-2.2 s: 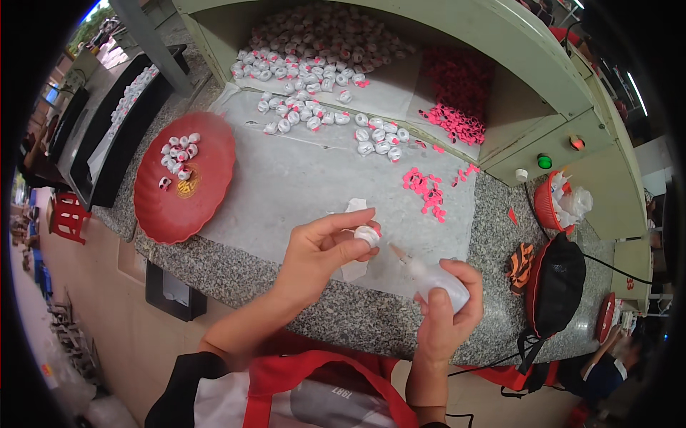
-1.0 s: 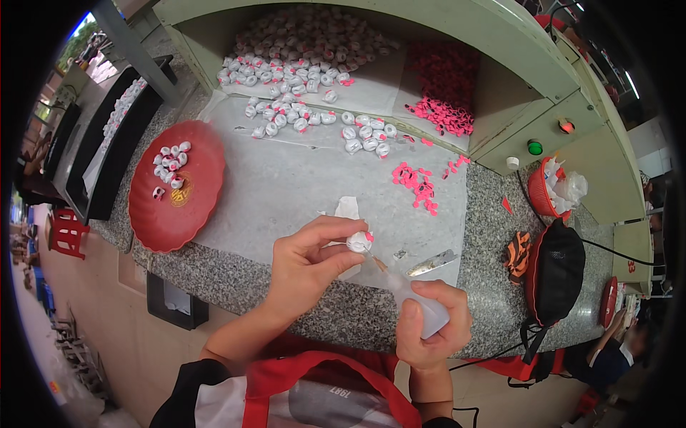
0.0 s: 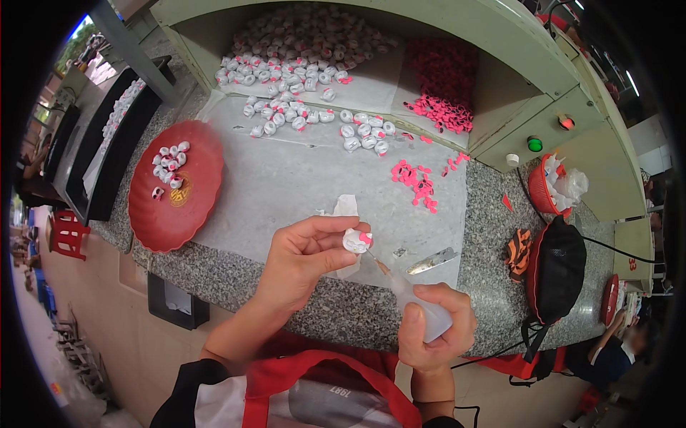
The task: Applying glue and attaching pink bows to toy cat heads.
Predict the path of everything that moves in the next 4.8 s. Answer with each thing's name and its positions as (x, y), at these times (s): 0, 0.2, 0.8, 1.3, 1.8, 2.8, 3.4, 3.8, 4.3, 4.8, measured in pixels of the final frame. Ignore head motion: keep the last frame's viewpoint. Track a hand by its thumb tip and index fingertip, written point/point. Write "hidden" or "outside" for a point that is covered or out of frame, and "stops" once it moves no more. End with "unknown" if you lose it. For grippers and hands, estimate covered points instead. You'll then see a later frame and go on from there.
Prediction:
translucent glue bottle with needle tip: (423, 310) (420, 311) (443, 215) (466, 237) (437, 228) (414, 271) (414, 278) (419, 269) (417, 277) (384, 260)
white toy cat head: (357, 241) (359, 243) (359, 246) (352, 235) (344, 231) (351, 241) (367, 252) (371, 251) (376, 267) (330, 251)
small pink and black toy accessory: hidden hidden hidden hidden (416, 219) (360, 250) (376, 262) (372, 259) (310, 226) (254, 195)
left hand: (351, 258)/(356, 219) (351, 260)/(356, 220) (352, 263)/(358, 231) (349, 253)/(351, 222) (345, 252)/(347, 221) (356, 258)/(355, 228) (361, 262)/(370, 241) (362, 256)/(371, 238) (363, 279)/(366, 258) (334, 266)/(335, 246)
right hand: (408, 303)/(425, 287) (405, 303)/(420, 287) (433, 216)/(445, 207) (447, 229)/(448, 224) (414, 223)/(419, 215) (374, 251)/(381, 250) (376, 266)/(384, 247) (378, 262)/(383, 249) (375, 276)/(386, 258) (347, 263)/(353, 246)

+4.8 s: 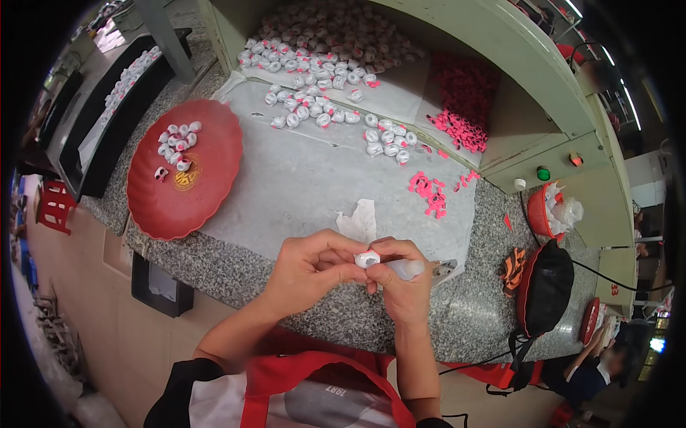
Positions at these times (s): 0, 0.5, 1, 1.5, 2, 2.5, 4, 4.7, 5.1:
translucent glue bottle with needle tip: (405, 269) (417, 269) (422, 274) (433, 319) (437, 321) (434, 322) (447, 238) (442, 220) (424, 272)
white toy cat head: (368, 259) (223, 157) (165, 173) stops
white toy cat head: (293, 120) (293, 120) (344, 182) (377, 249) (387, 254) (380, 251) (378, 250) (379, 242) (377, 243)
small pink and black toy accessory: (276, 190) (227, 158) hidden hidden hidden hidden hidden hidden hidden
left hand: (356, 271)/(360, 251) (233, 161)/(230, 143) (334, 185)/(340, 168) (371, 262)/(380, 236) (381, 268)/(386, 237) (373, 264)/(380, 237) (371, 264)/(376, 234) (379, 257)/(382, 230) (374, 255)/(377, 227)
right hand: (368, 269)/(375, 253) (379, 261)/(385, 247) (401, 270)/(422, 247) (419, 311)/(441, 292) (419, 310)/(440, 298) (416, 311)/(431, 297) (433, 235)/(441, 229) (434, 216)/(442, 214) (390, 257)/(397, 252)

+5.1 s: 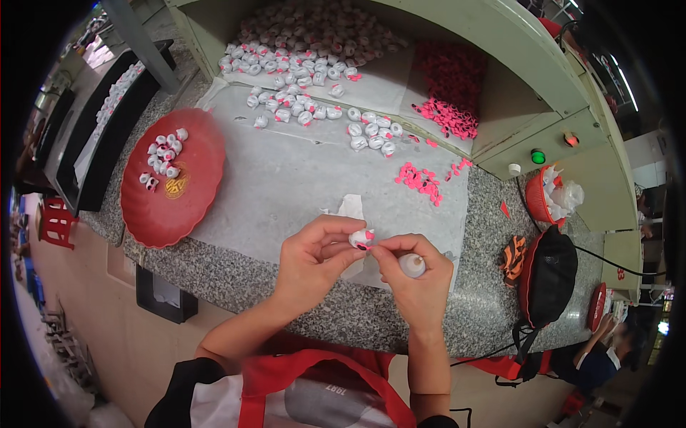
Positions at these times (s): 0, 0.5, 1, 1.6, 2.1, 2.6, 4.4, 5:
translucent glue bottle with needle tip: (412, 265) (422, 280) (410, 274) (382, 265) (412, 287) (418, 276) (415, 318) (418, 317)
white toy cat head: (360, 239) (382, 254) (368, 256) (263, 192) hidden hidden hidden hidden
white toy cat head: hidden hidden hidden hidden hidden (314, 165) (362, 245) (364, 248)
small pink and black toy accessory: (362, 246) (384, 262) (369, 253) hidden hidden hidden hidden hidden
left hand: (358, 251)/(359, 222) (376, 263)/(385, 240) (354, 265)/(353, 229) (255, 203)/(254, 185) (294, 109)/(282, 104) (307, 174)/(313, 153) (356, 261)/(359, 229) (357, 261)/(359, 231)
right hand: (375, 252)/(382, 246) (390, 264)/(397, 253) (371, 267)/(381, 249) (349, 256)/(355, 247) (379, 278)/(383, 270) (393, 271)/(410, 249) (397, 307)/(415, 293) (399, 307)/(418, 292)

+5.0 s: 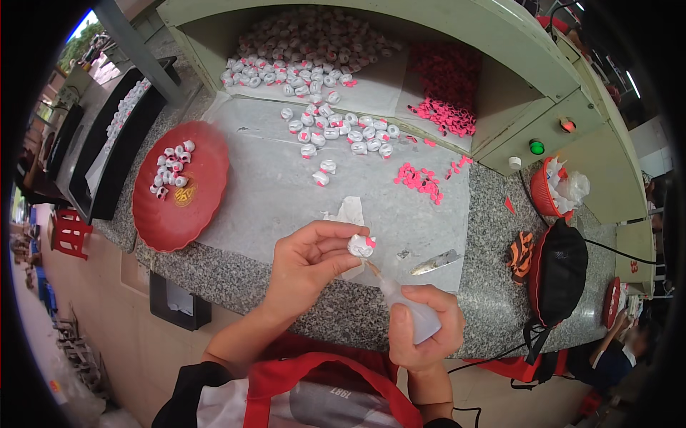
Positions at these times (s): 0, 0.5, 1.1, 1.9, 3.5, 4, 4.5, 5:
translucent glue bottle with needle tip: (414, 314) (422, 312) (454, 239) (427, 278) (383, 261) (378, 264) (407, 261) (435, 285)
white toy cat head: (361, 246) (359, 245) (356, 244) (377, 253) (340, 253) hidden hidden hidden
white toy cat head: (320, 178) (320, 178) (320, 178) (320, 178) (320, 178) (320, 178) (329, 235) (343, 248)
left hand: (354, 260)/(356, 229) (353, 260)/(354, 228) (349, 259)/(351, 230) (369, 268)/(373, 242) (334, 267)/(337, 245) (295, 183)/(290, 164) (322, 197)/(345, 211) (360, 265)/(371, 230)
right hand: (395, 303)/(413, 287) (404, 300)/(423, 287) (444, 235)/(449, 224) (387, 266)/(396, 261) (349, 258)/(351, 248) (353, 265)/(367, 240) (392, 267)/(411, 240) (427, 282)/(443, 259)

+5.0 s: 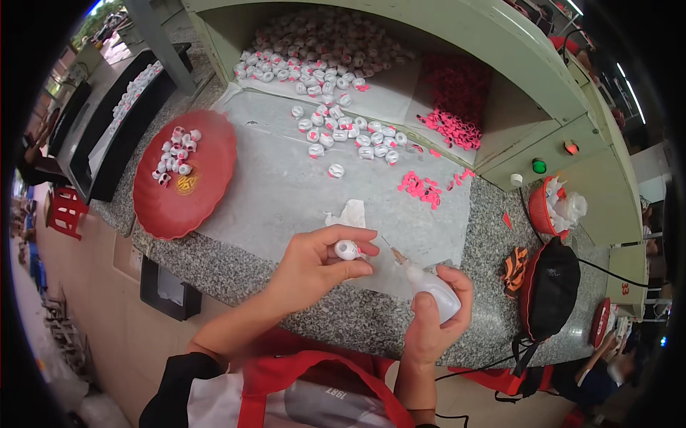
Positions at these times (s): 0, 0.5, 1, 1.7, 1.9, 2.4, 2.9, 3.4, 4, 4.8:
translucent glue bottle with needle tip: (433, 292) (445, 298) (419, 313) (414, 312) (419, 312) (418, 315) (425, 316) (422, 312) (447, 208) (414, 284)
white toy cat head: (346, 249) (368, 251) (357, 245) (359, 245) (361, 245) (364, 247) (365, 246) (367, 252) (359, 246) (372, 256)
left hand: (362, 267)/(374, 234) (365, 251)/(381, 232) (354, 259)/(358, 232) (355, 259)/(359, 232) (357, 259)/(359, 232) (360, 262)/(361, 233) (361, 263)/(363, 232) (362, 266)/(366, 236) (358, 263)/(360, 236) (362, 266)/(375, 242)
right hand: (427, 289)/(442, 268) (433, 296)/(449, 277) (403, 309)/(420, 290) (397, 303)/(415, 287) (400, 303)/(420, 288) (399, 306)/(421, 290) (409, 306)/(429, 292) (404, 303)/(419, 288) (445, 211)/(451, 206) (378, 270)/(389, 255)

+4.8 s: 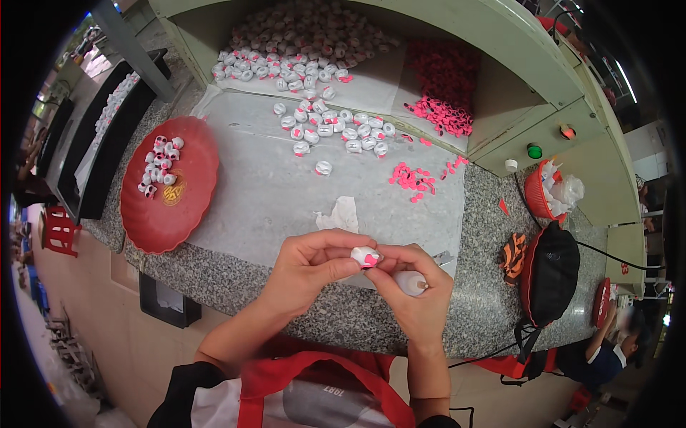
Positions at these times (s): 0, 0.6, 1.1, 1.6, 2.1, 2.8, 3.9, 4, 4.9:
translucent glue bottle with needle tip: (411, 282) (409, 282) (395, 266) (378, 267) (435, 286) (413, 312) (421, 317) (424, 318) (430, 197)
white toy cat head: (364, 257) (378, 257) (350, 260) hidden hidden hidden hidden hidden hidden
white toy cat head: (324, 168) (324, 168) (324, 168) (324, 168) (353, 228) (356, 244) (358, 243) (357, 243) (348, 240)
small pink and black toy accessory: (367, 266) (381, 259) hidden hidden hidden hidden hidden hidden hidden
left hand: (355, 267)/(367, 242) (364, 257)/(371, 238) (341, 272)/(343, 251) (296, 170)/(306, 153) (346, 236)/(351, 205) (352, 259)/(352, 227) (349, 258)/(353, 224) unknown
right hand: (372, 270)/(382, 254) (375, 269)/(390, 246) (352, 266)/(362, 254) (349, 263)/(363, 238) (416, 286)/(434, 263) (394, 303)/(414, 288) (397, 306)/(419, 291) (401, 306)/(423, 290) (427, 203)/(435, 195)

